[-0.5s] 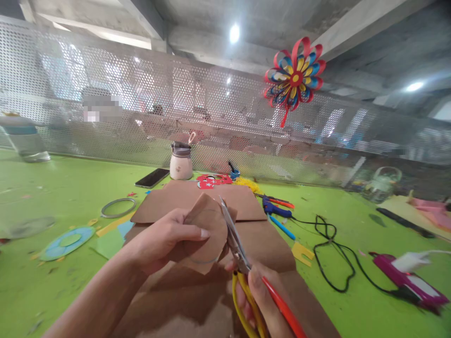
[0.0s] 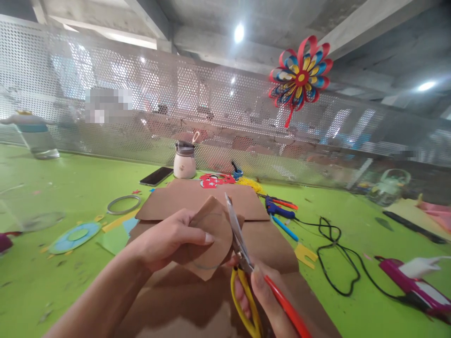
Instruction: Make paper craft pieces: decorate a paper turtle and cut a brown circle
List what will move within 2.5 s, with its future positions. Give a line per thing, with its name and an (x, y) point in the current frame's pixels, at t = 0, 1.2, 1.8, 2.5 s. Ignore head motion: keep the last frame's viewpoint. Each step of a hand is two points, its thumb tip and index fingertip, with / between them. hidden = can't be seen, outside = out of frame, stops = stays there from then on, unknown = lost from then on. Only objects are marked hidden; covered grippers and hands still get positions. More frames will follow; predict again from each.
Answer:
red and yellow handled scissors: (245, 264) hidden (245, 264) (248, 252)
small brown paper piece with drawn circle: (210, 237) (207, 235) (206, 234) (216, 219)
left hand: (218, 244)/(228, 240) (212, 231)/(213, 239) (215, 226)/(209, 237) (208, 198)/(212, 206)

